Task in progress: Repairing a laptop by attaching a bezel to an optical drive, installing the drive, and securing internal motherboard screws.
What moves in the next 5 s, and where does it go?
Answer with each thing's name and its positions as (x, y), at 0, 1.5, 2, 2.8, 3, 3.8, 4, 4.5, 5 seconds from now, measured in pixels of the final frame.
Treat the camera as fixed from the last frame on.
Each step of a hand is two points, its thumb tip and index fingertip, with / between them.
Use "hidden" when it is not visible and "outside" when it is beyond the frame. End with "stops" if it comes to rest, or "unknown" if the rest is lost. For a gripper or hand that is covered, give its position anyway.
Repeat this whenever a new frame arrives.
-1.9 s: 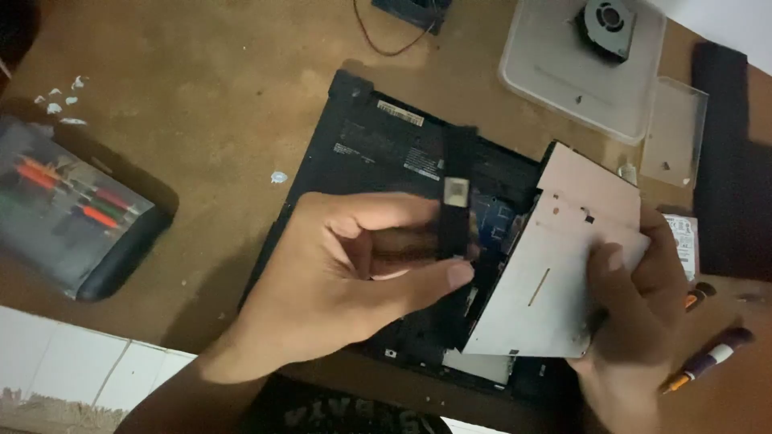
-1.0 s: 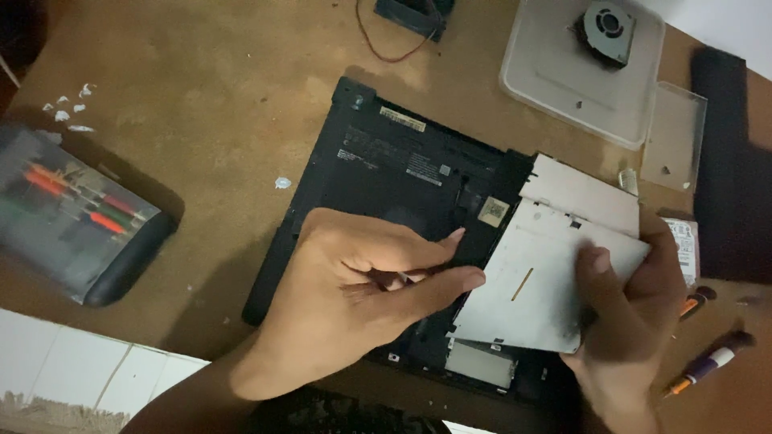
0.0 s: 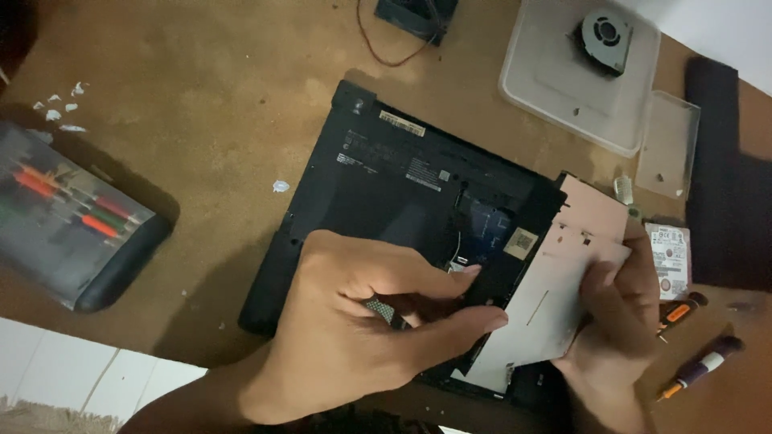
silver optical drive: (556, 289) (560, 269) (552, 265) (559, 251) (561, 255) (562, 254) (563, 252) (567, 260) (610, 300)
black drive bezel with QR sticker: (497, 282) (494, 254) (477, 250) (501, 236) (504, 236) (508, 235) (507, 230) (523, 238) (575, 244)
left hand: (501, 313)/(466, 315) (488, 278)/(440, 302) (472, 279)/(440, 295) (466, 290)/(485, 249) (464, 294)/(479, 242) (470, 296)/(482, 259) (470, 288)/(476, 260) (485, 293)/(493, 255) (526, 332)/(526, 254)
right hand: (598, 263)/(598, 220) (612, 274)/(647, 241) (598, 266)/(620, 229) (608, 251)/(630, 215) (608, 248)/(621, 218) (612, 248)/(624, 208) (613, 247)/(629, 209) (606, 243)/(590, 203) (606, 276)/(598, 293)

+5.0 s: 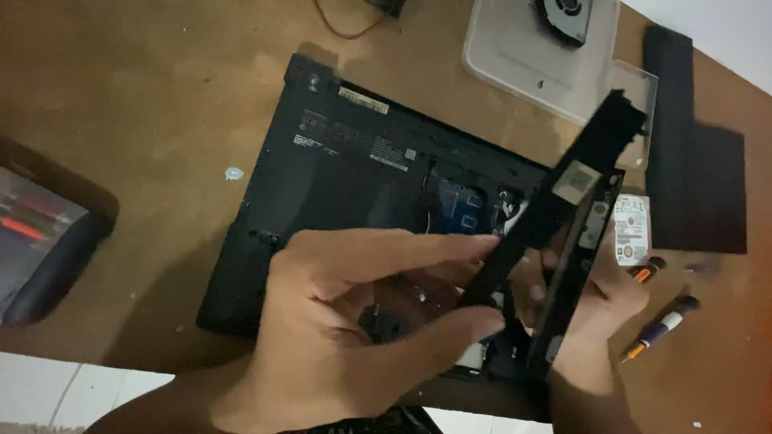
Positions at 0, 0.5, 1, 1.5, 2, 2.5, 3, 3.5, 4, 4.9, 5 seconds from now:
silver optical drive: (578, 274) (559, 243) (559, 234) (544, 240) (554, 226) (596, 241) (591, 244) (591, 244) (588, 240) (595, 245) (596, 246)
black drive bezel with QR sticker: (539, 219) (550, 232) (489, 284) (433, 332) (459, 244) (519, 264) (523, 269) (516, 271) (502, 264) stops
left hand: (492, 315)/(490, 233) (483, 305)/(497, 236) (448, 266)/(487, 236) (422, 288)/(495, 246) (466, 312)/(468, 176) (482, 326)/(488, 246) (479, 316)/(485, 264) (483, 318)/(487, 272) (475, 310)/(469, 280) (481, 301)/(470, 265) (478, 301)/(471, 264)
right hand: (574, 250)/(566, 267) (577, 228)/(555, 239) (610, 258)/(573, 212) (584, 225)/(563, 194) (627, 234)/(612, 199) (626, 276)/(654, 191) (641, 244)/(644, 133) (640, 262)/(632, 174) (654, 306)/(656, 194) (670, 291)/(678, 201) (668, 308)/(683, 202)

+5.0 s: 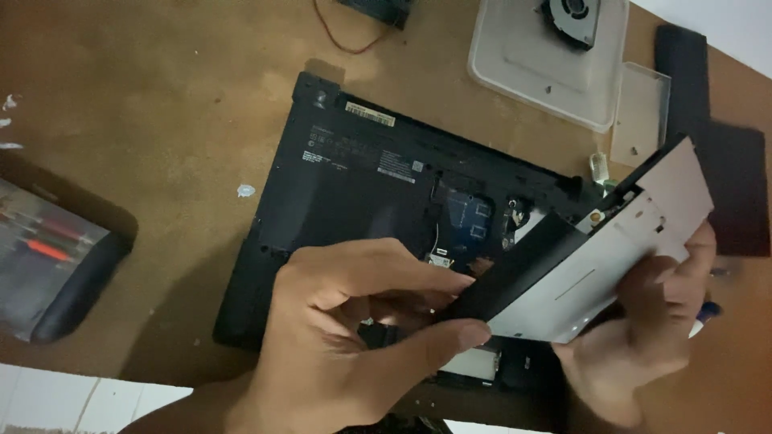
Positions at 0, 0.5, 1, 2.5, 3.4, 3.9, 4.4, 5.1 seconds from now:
silver optical drive: (603, 258) (582, 270) (583, 274) (569, 269) (571, 280) (582, 294) (590, 305) (587, 281)
black drive bezel with QR sticker: (501, 285) (495, 268) (501, 278) (473, 262) (478, 269) (533, 313) (516, 304) (487, 291)
left hand: (480, 323)/(472, 286) (470, 313)/(464, 265) (474, 324)/(468, 273) (453, 313)/(439, 301) (457, 315)/(444, 309) (502, 362)/(505, 329) (497, 350)/(491, 321) (474, 330)/(452, 313)
right hand: (678, 324)/(693, 212) (620, 292)/(649, 192) (619, 294)/(639, 194) (623, 304)/(648, 207) (607, 296)/(643, 200) unknown

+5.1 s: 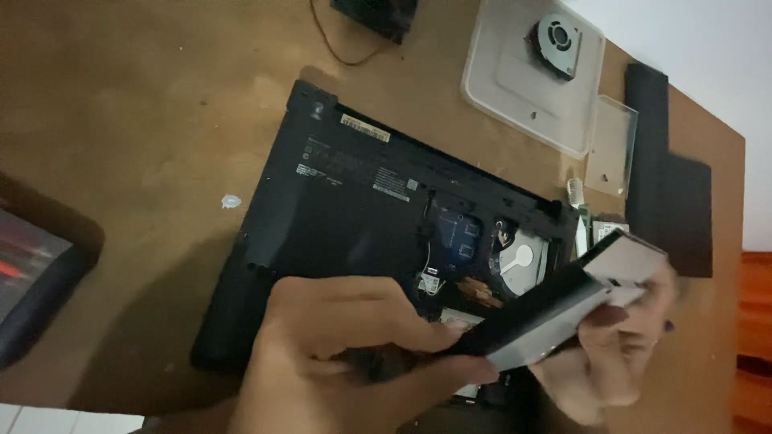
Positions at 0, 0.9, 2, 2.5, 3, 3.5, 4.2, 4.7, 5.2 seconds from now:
silver optical drive: (577, 306) (579, 316) (463, 295) (409, 315) (481, 349) (489, 432) (469, 395) (459, 396) (482, 411)
black drive bezel with QR sticker: (507, 328) (501, 422) hidden (709, 358) (729, 363) (695, 429) (659, 415) outside outside
left hand: (494, 368)/(471, 349) (418, 315)/(483, 320) (438, 327)/(466, 295) (393, 309)/(400, 342) (463, 351)/(446, 358) outside/(396, 399) (408, 406)/(421, 416) (399, 396)/(419, 419) (422, 431)/(437, 431)
right hand: (596, 315)/(639, 254) (568, 321)/(617, 311) (427, 424)/outside (698, 415)/(623, 322) (686, 392)/(687, 342) outside/(696, 412) (605, 409)/(628, 390) (634, 429)/outside outside

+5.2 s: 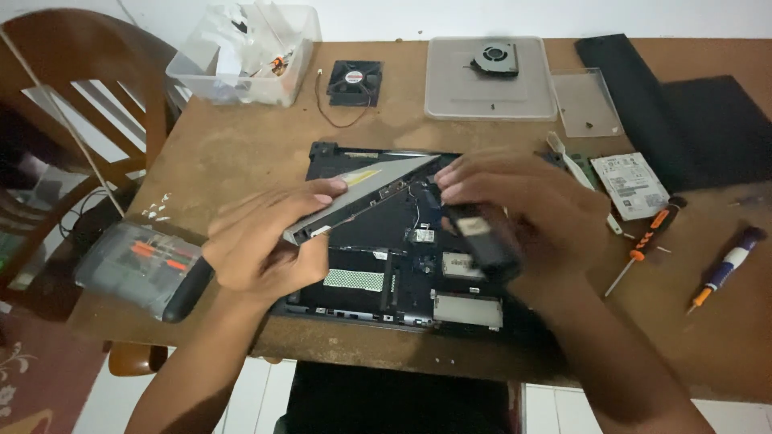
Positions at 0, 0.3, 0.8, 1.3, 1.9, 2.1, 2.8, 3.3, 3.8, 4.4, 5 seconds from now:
silver optical drive: (356, 193) (346, 192) (349, 206) (342, 209) (342, 203) (343, 210) (345, 200) (339, 195) (335, 191) (343, 198) (335, 195)
black drive bezel with QR sticker: (464, 223) (416, 244) (412, 242) (405, 247) (408, 243) (406, 244) (407, 250) (408, 245) (401, 250) (398, 256) (396, 250)
left hand: (316, 199)/(325, 199) (322, 229)/(330, 203) (351, 223)/(357, 221) (360, 227)/(356, 233) (347, 226)/(349, 227) (345, 238)/(342, 232) (316, 239)/(331, 234) (315, 236)/(321, 234) (308, 236)/(318, 235) (314, 239)/(325, 241) (315, 239)/(328, 238)
right hand: (446, 218)/(452, 199) (445, 247)/(416, 221) (430, 238)/(418, 230) (426, 247)/(415, 245) (437, 241)/(419, 241) (436, 242)/(417, 244) (434, 274)/(407, 251) (440, 273)/(407, 248) (422, 278)/(401, 257) (411, 292)/(398, 267) (406, 272)/(395, 255)

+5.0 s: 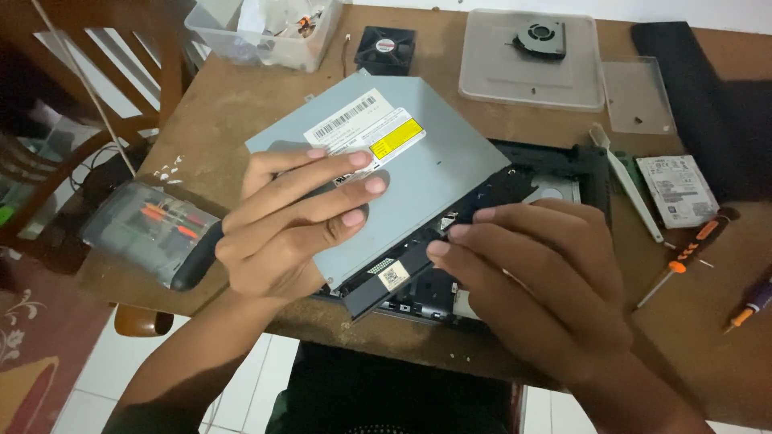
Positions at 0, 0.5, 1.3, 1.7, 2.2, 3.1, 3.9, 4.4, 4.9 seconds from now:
silver optical drive: (372, 171) (354, 173) (347, 178) (355, 175) (366, 186) (365, 208) (372, 220) (374, 211) (379, 212)
black drive bezel with QR sticker: (437, 240) (436, 238) (447, 240) (458, 237) (450, 244) (434, 275) (432, 290) (426, 274) (428, 289)
left hand: (346, 219)/(359, 219) (374, 213)/(359, 236) (366, 236)/(360, 259) (360, 258)/(355, 278) (387, 256)/(359, 269) (356, 276)/(353, 286) (342, 280)/(337, 285) (343, 259)/(333, 268) (342, 266)/(339, 265)
right hand: (446, 265)/(435, 245) (463, 271)/(440, 236) (477, 270)/(458, 242) (453, 226)/(485, 251) (478, 240)/(453, 244) (469, 302)/(444, 272) (487, 276)/(480, 252) (516, 230)/(483, 228) (506, 236)/(491, 223)

